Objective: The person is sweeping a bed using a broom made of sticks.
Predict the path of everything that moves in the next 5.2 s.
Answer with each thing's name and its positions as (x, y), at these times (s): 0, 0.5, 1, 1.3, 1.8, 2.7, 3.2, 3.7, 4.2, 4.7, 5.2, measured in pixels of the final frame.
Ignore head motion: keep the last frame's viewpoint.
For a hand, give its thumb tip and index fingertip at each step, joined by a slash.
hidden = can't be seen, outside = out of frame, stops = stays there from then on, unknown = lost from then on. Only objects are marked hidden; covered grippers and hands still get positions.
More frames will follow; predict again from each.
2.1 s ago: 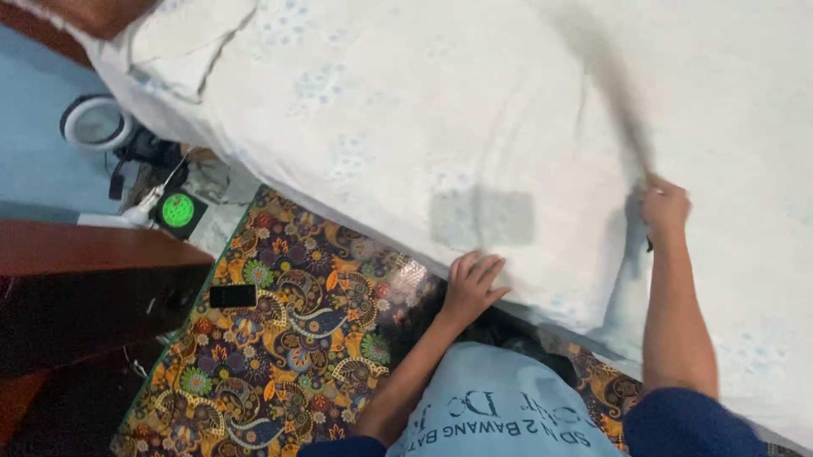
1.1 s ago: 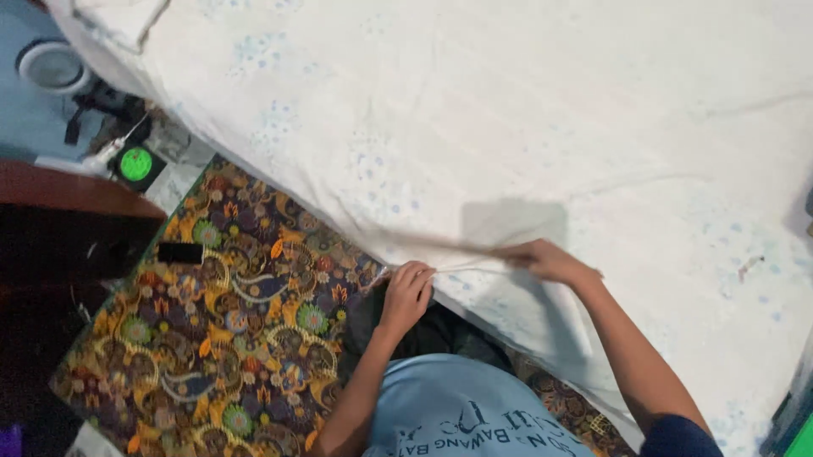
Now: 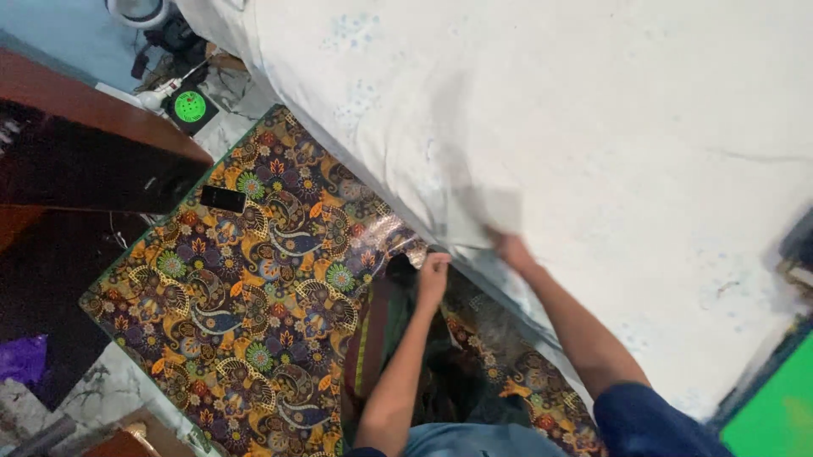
stick broom: (467, 188) (546, 212) (622, 99) (630, 28) outside outside outside (561, 19) (582, 54) (559, 62) (550, 93)
left hand: (444, 259)/(445, 257) (429, 292)/(431, 288) (438, 242)/(440, 238) (464, 198)/(457, 181) (476, 161)/(455, 136) (555, 136)/(529, 105) (539, 146)/(518, 122) (585, 169)/(551, 142) (581, 164)/(563, 147) (610, 161)/(614, 152) (600, 174)/(598, 167)
right hand: (494, 236)/(486, 224) (552, 284)/(545, 273) (592, 203)/(587, 185) (610, 142)/(599, 127) (606, 48)/(591, 53) (654, 28)/(641, 18) (597, 34)/(588, 44) (633, 46)/(619, 49) (648, 66)/(629, 71) (663, 72)/(610, 67) (648, 89)/(625, 89)

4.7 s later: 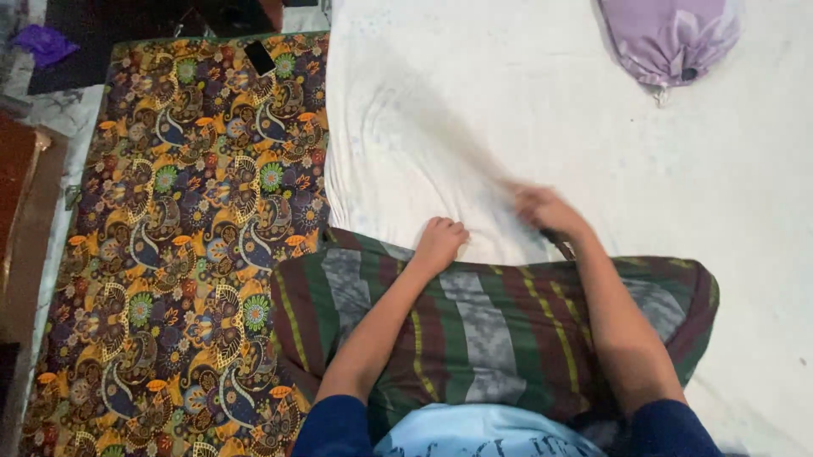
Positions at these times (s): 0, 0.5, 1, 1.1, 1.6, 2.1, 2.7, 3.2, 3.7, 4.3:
stick broom: (473, 155) (448, 166) (462, 134) (554, 115) (515, 125) (464, 144) (535, 72) (561, 31) (548, 36) (469, 134)
left hand: (455, 242)/(462, 238) (448, 248)/(454, 245) (335, 186)/(328, 183) (321, 186)/(318, 185) (409, 212)/(406, 190) (418, 218)/(417, 191) (428, 212)/(425, 182) (430, 201)/(427, 173) (427, 183)/(423, 155) (425, 190)/(418, 165)
right hand: (529, 213)/(505, 185) (506, 213)/(496, 203) (514, 193)/(505, 182) (544, 174)/(538, 176) (517, 183)/(512, 171) (513, 188)/(506, 191) (531, 124)/(522, 123) (532, 80)/(524, 87) (513, 80)/(511, 78) (505, 189)/(499, 184)

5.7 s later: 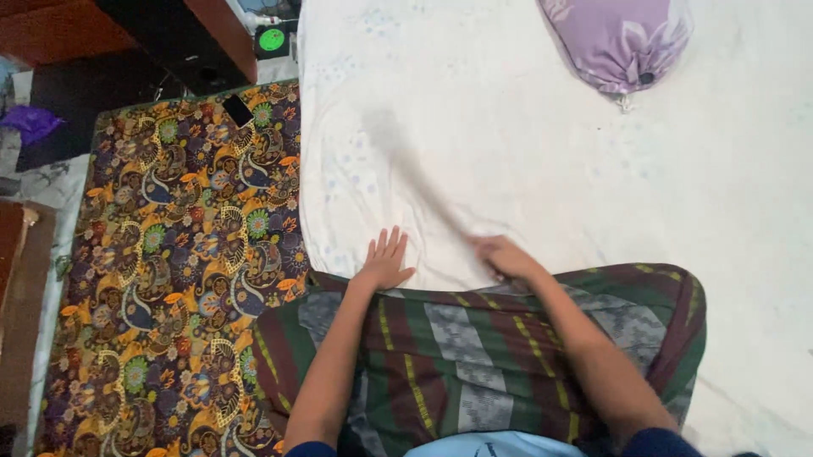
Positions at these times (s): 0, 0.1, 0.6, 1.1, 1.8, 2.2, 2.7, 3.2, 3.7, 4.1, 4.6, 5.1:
stick broom: (436, 203) (416, 205) (415, 200) (423, 192) (500, 174) (513, 163) (556, 156) (538, 144) (474, 81) outside outside outside
left hand: (413, 269)/(403, 231) (413, 268)/(403, 231) (411, 268)/(399, 231) (410, 265)/(398, 229) (348, 223)/(339, 216) (312, 237)/(310, 237) (308, 247)/(308, 248) (360, 198)/(345, 180) (417, 162)/(415, 133) (526, 58)/(537, 19) outside outside
right hand: (482, 246)/(470, 240) (476, 238)/(465, 233) (472, 237)/(459, 227) (477, 227)/(464, 219) (491, 237)/(488, 222) (485, 232)/(481, 234) (521, 217)/(517, 213) (525, 202)/(518, 195) (515, 151)/(508, 134) (615, 57)/(611, 42) (736, 58)/(727, 49) outside

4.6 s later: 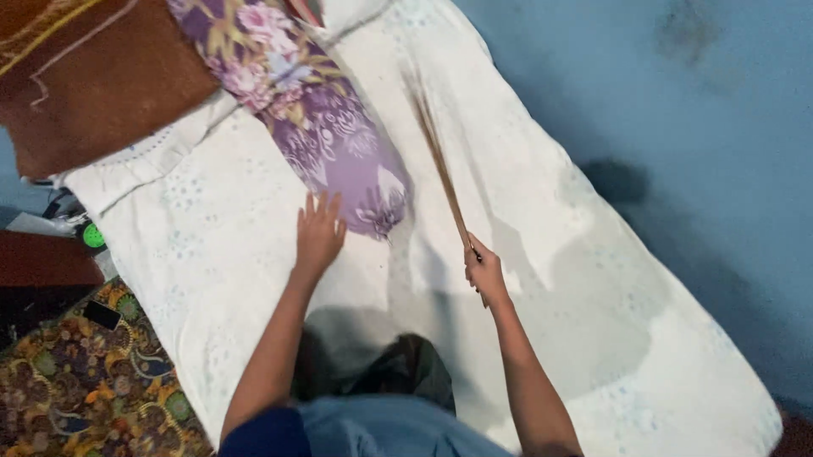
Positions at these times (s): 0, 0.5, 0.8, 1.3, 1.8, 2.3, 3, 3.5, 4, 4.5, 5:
stick broom: (448, 190) (508, 199) (517, 160) (549, 139) (540, 154) (479, 152) (393, 248) (435, 304) (423, 308) (468, 324) (515, 360)
left hand: (344, 222)/(338, 194) (364, 206)/(356, 174) (372, 195)/(363, 164) (438, 162)/(429, 130) (489, 230)/(474, 200) (461, 263)/(443, 234) (380, 423)/(344, 413) outside (432, 396)/(405, 395) (481, 381)/(461, 375) (542, 402)/(535, 396)
right hand: (466, 252)/(464, 234) (527, 269)/(526, 252) (533, 230)/(532, 213) (574, 218)/(570, 200) (579, 223)/(571, 205) (529, 228)/(520, 208) (466, 306)/(450, 287) (480, 337)/(460, 318) (464, 329)/(448, 313) (496, 343)/(480, 329) (541, 382)/(521, 365)

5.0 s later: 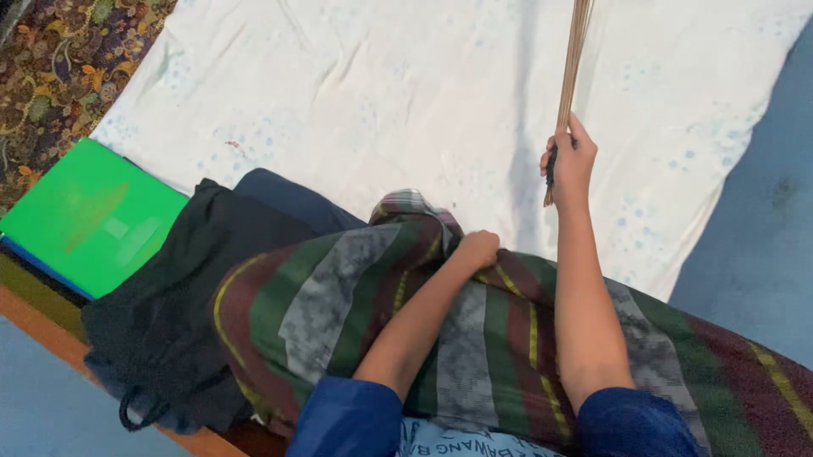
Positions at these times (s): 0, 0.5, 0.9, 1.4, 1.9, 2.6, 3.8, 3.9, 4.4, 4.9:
stick broom: (569, 83) (572, 96) (575, 94) (448, 147) (460, 143) (520, 91) (341, 99) (409, 39) (443, 38) (447, 8)
left hand: (491, 251)/(491, 245) (514, 245)/(506, 244) (501, 232)/(499, 228) (472, 187)/(472, 181) (470, 192)/(472, 184) (391, 123)/(392, 108) (312, 148)/(295, 124) (313, 146)/(299, 125) (262, 163)/(244, 155) (248, 160)/(240, 159)
right hand: (559, 133)/(559, 111) (567, 136)/(571, 109) (566, 152)/(568, 132) (510, 205)/(499, 194) (513, 202)/(503, 195) (501, 156)/(498, 156) (408, 125)/(392, 107) (423, 102)/(419, 102) (450, 106)/(451, 85) (439, 71)/(440, 52)

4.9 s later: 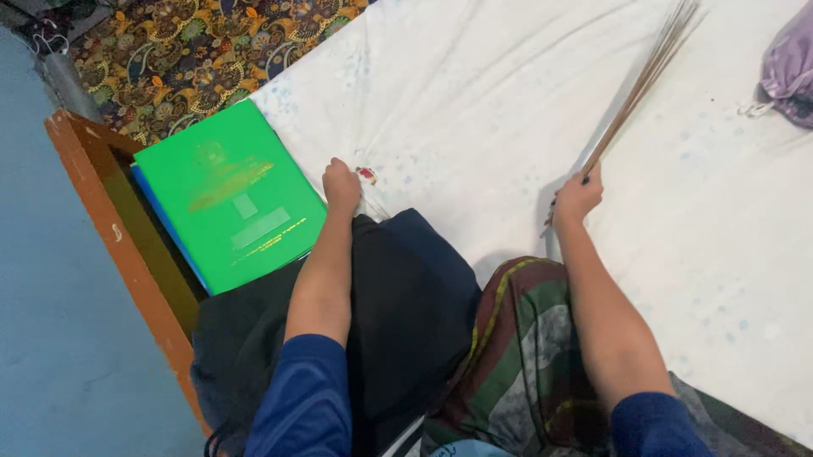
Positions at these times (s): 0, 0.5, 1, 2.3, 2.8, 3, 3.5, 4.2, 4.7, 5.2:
stick broom: (617, 122) (483, 124) (442, 117) (594, 145) (514, 118) (593, 142) (460, 137) (685, 206) (654, 273) (708, 282)
left hand: (347, 174)/(341, 169) (353, 163)/(333, 163) (336, 164)/(324, 162) (338, 168)/(328, 165) (332, 162)/(317, 164) (321, 159)/(308, 165) (305, 166)/(291, 170) (491, 233)/(491, 206) (482, 239)/(486, 233) (642, 369)/(655, 341)
right hand: (579, 174)/(587, 157) (510, 183)/(504, 163) (489, 169)/(486, 149) (530, 182)/(530, 177) (495, 183)/(489, 176) (532, 186)/(553, 168) (501, 191)/(492, 194) (598, 243)/(597, 235) (694, 371)/(702, 339) (753, 392)/(758, 362)

